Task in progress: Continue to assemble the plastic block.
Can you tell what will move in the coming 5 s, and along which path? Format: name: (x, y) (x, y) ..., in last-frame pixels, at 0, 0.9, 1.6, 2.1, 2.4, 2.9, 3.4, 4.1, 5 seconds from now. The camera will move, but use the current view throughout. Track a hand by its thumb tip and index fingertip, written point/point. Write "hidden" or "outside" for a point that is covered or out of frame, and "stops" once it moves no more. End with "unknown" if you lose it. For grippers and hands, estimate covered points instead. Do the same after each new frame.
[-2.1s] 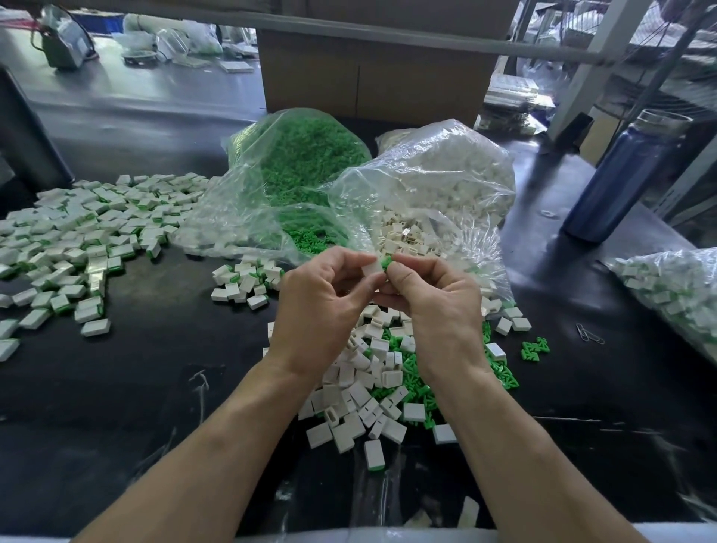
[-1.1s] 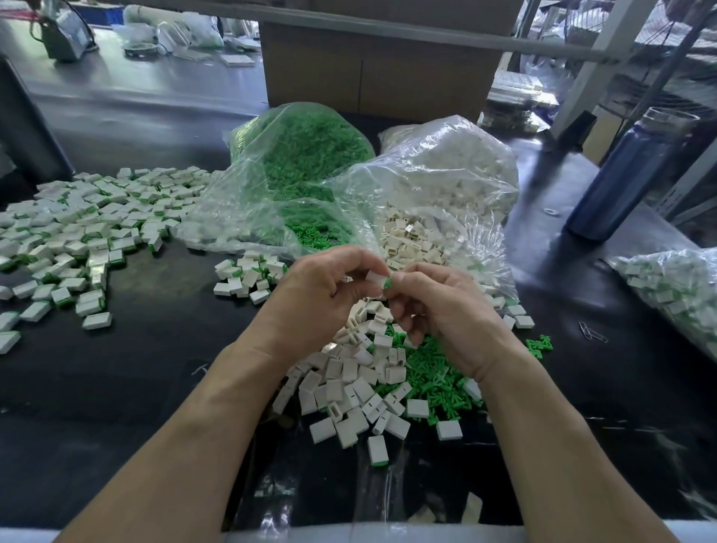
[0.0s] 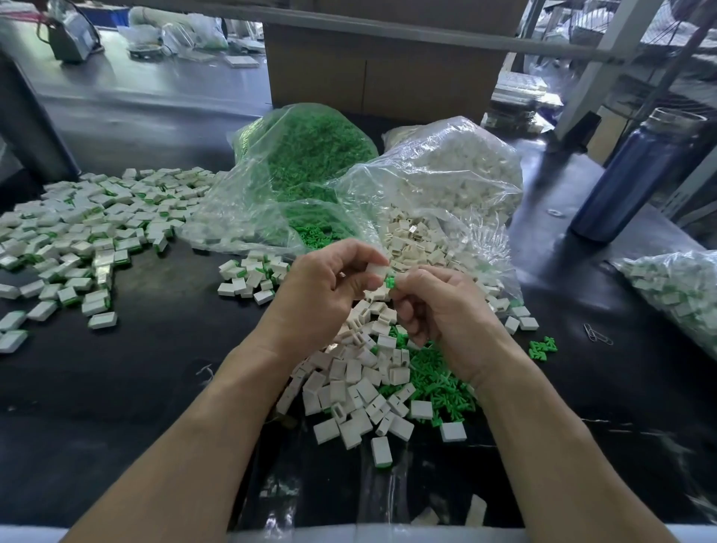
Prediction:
white plastic block: (379, 271) (376, 276) (374, 271) (378, 275) (382, 271) (389, 280) (389, 269) (402, 268) (410, 272)
small green plastic insert: (390, 281) (389, 280) (385, 275) hidden hidden hidden (397, 269) (414, 266) (425, 266)
left hand: (374, 280)/(386, 265) (377, 288)/(387, 273) (372, 277)/(384, 268) (370, 279)/(386, 265) (377, 273)/(387, 259) (386, 286)/(397, 274) (388, 274)/(389, 269) (407, 279)/(407, 265) (422, 281)/(411, 267)
right hand: (394, 280)/(391, 296) (394, 277)/(394, 300) (389, 273)/(385, 288) (389, 278)/(388, 291) (391, 273)/(390, 287) (397, 284)/(399, 296) (406, 258)/(400, 278) (427, 233)/(391, 306) (428, 236)/(375, 264)

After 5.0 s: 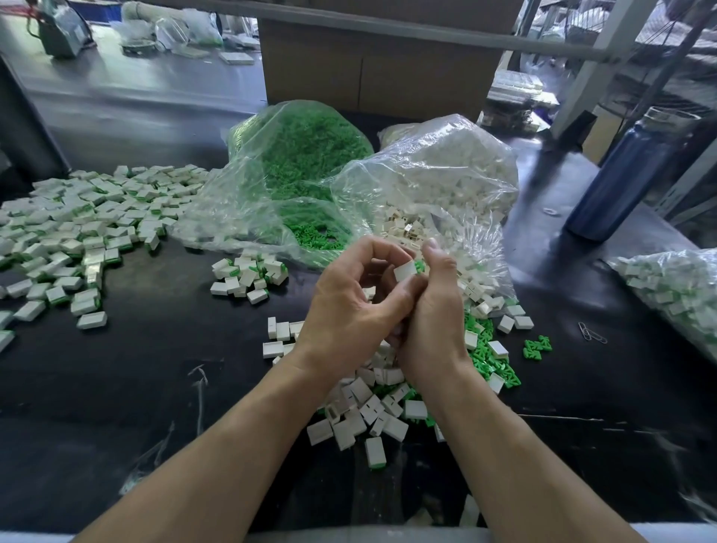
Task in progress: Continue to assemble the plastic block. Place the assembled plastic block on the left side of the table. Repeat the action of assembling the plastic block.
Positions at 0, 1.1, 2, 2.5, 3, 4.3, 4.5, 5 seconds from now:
white plastic block: (404, 271) (405, 271) (384, 258) hidden hidden hidden hidden hidden
white plastic block: hidden hidden hidden hidden hidden (337, 299) (343, 283) (368, 263)
left hand: (417, 280)/(406, 266) (414, 278)/(407, 271) (391, 266)/(387, 247) (332, 274)/(331, 277) (273, 261)/(266, 247) (346, 297)/(339, 291) (347, 283)/(350, 275) (367, 272)/(362, 265)
right hand: (423, 235)/(369, 263) (419, 250)/(375, 274) (401, 251)/(393, 269) (401, 258)/(395, 280) (394, 289)/(397, 295) (386, 340)/(393, 339) (389, 307)/(393, 308) (399, 266)/(394, 261)

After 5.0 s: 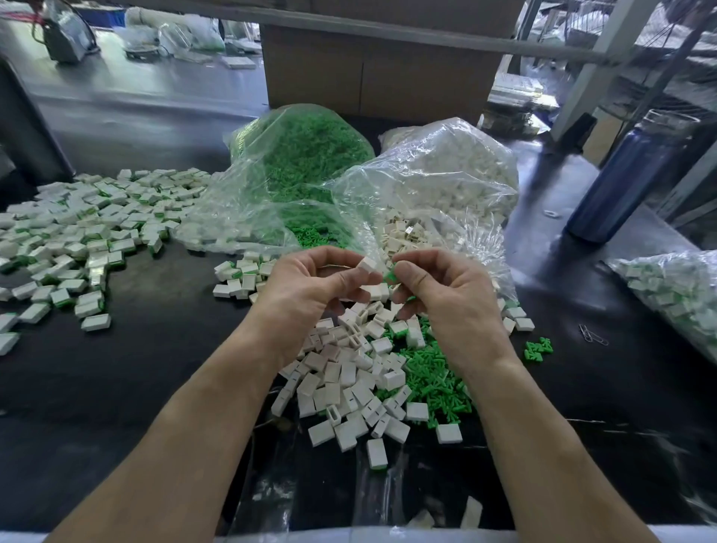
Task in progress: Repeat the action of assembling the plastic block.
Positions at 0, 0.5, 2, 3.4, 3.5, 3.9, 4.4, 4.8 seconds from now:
white plastic block: (369, 265) (368, 276) (373, 281) (365, 270) (375, 265) (379, 266) (377, 271) (373, 286)
small green plastic insert: (391, 272) (384, 269) (380, 280) (399, 266) (394, 265) (390, 261) (386, 268) (380, 283)
left hand: (368, 274)/(363, 267) (379, 280)/(374, 274) (381, 291)/(379, 287) (373, 276)/(372, 265) (374, 270)/(376, 260) (380, 274)/(385, 261) (376, 276)/(377, 272) (369, 292)/(377, 288)
right hand: (400, 268)/(395, 263) (395, 264)/(389, 261) (388, 272)/(387, 271) (406, 262)/(407, 254) (402, 261)/(405, 251) (397, 263)/(400, 254) (392, 270)/(392, 262) (387, 287)/(383, 279)

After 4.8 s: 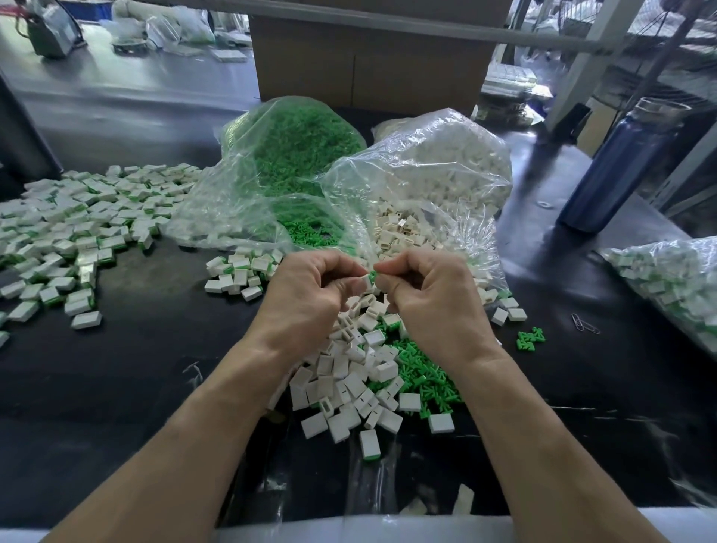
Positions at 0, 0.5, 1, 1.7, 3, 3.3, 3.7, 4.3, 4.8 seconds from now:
white plastic block: (365, 279) (376, 262) (378, 269) (380, 284) (375, 270) (374, 272) (372, 265) (401, 276) hidden
small green plastic insert: (372, 275) (384, 251) (387, 259) (381, 272) (383, 260) (381, 262) (380, 260) (411, 275) (410, 270)
left hand: (361, 284)/(368, 281) (377, 276)/(378, 254) (376, 280)/(381, 253) (379, 298)/(384, 256) (374, 282)/(376, 254) (373, 284)/(378, 258) (377, 273)/(379, 261) (402, 284)/(405, 274) (404, 281)/(406, 277)
right hand: (379, 279)/(375, 272) (392, 253)/(391, 248) (395, 257)/(393, 253) (387, 270)/(382, 267) (384, 269)/(381, 253) (383, 271)/(379, 258) (383, 266)/(381, 257) (419, 238)/(374, 269) (416, 246)/(370, 254)

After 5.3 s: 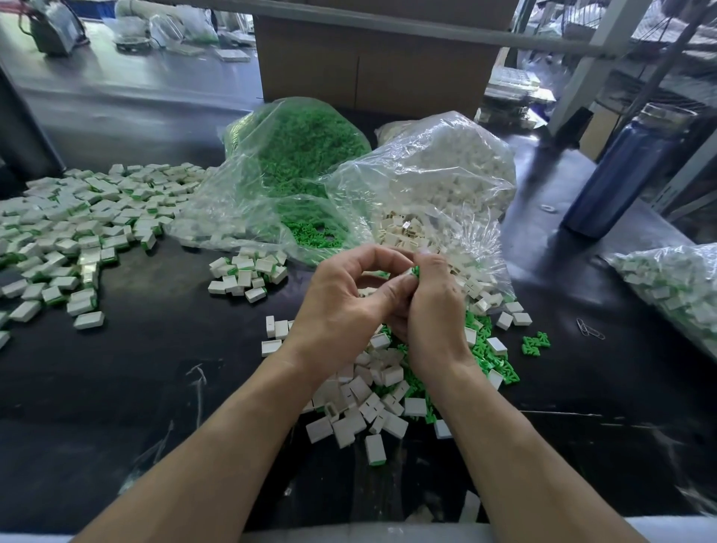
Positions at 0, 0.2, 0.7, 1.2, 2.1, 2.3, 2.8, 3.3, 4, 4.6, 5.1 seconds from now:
white plastic block: hidden hidden hidden hidden hidden hidden (403, 268) hidden hidden (376, 260) hidden
small green plastic insert: (416, 271) (414, 271) (411, 270) (411, 270) (411, 271) (412, 269) (414, 264) (409, 264) (407, 264) (381, 258) hidden
left hand: (407, 282)/(409, 279) (409, 282)/(412, 280) (406, 281)/(409, 281) (406, 282)/(408, 281) (406, 282)/(409, 281) (407, 282)/(410, 282) (406, 273)/(408, 273) (405, 274)/(406, 273) (404, 272)/(403, 273) (379, 267)/(377, 259) (310, 271)/(312, 274)
right hand: (421, 245)/(372, 253) (422, 249)/(374, 255) (420, 254)/(376, 260) (419, 252)/(372, 261) (419, 256)/(374, 262) (419, 257)/(374, 264) (421, 244)/(371, 258) (411, 253)/(368, 259) (409, 251)/(367, 264) (389, 254)/(383, 263) (400, 262)/(396, 273)

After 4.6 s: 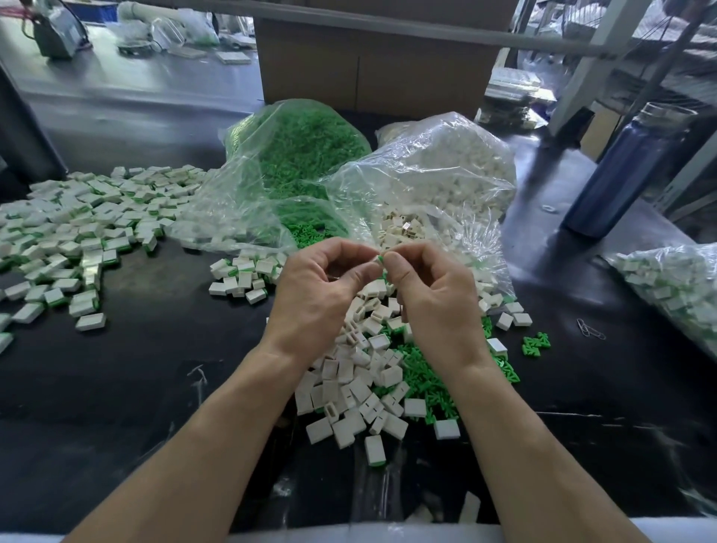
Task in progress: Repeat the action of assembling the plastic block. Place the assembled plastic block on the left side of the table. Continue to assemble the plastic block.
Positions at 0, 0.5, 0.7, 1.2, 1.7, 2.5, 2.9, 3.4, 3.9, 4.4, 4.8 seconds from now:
small green plastic insert: hidden hidden hidden hidden hidden (393, 261) (386, 259) (395, 258) (387, 256) (382, 264) (380, 272)
left hand: (379, 268)/(377, 260) (310, 273)/(313, 275) (265, 252)/(265, 246) (326, 264)/(320, 277) (354, 286)/(350, 275) (375, 277)/(380, 257) (382, 281)/(381, 267) (373, 267)/(376, 248) (371, 270)/(377, 262) (372, 272)/(377, 266) (375, 275)/(378, 272)
right hand: (388, 255)/(382, 264) (400, 263)/(396, 274) (405, 268)/(400, 278) (387, 321)/(396, 320) (390, 318)/(397, 321) (398, 260)/(394, 254) (395, 256)/(392, 252) (402, 255)/(395, 249) (394, 261)/(391, 249) (389, 264)/(383, 254) (385, 271)/(377, 263)

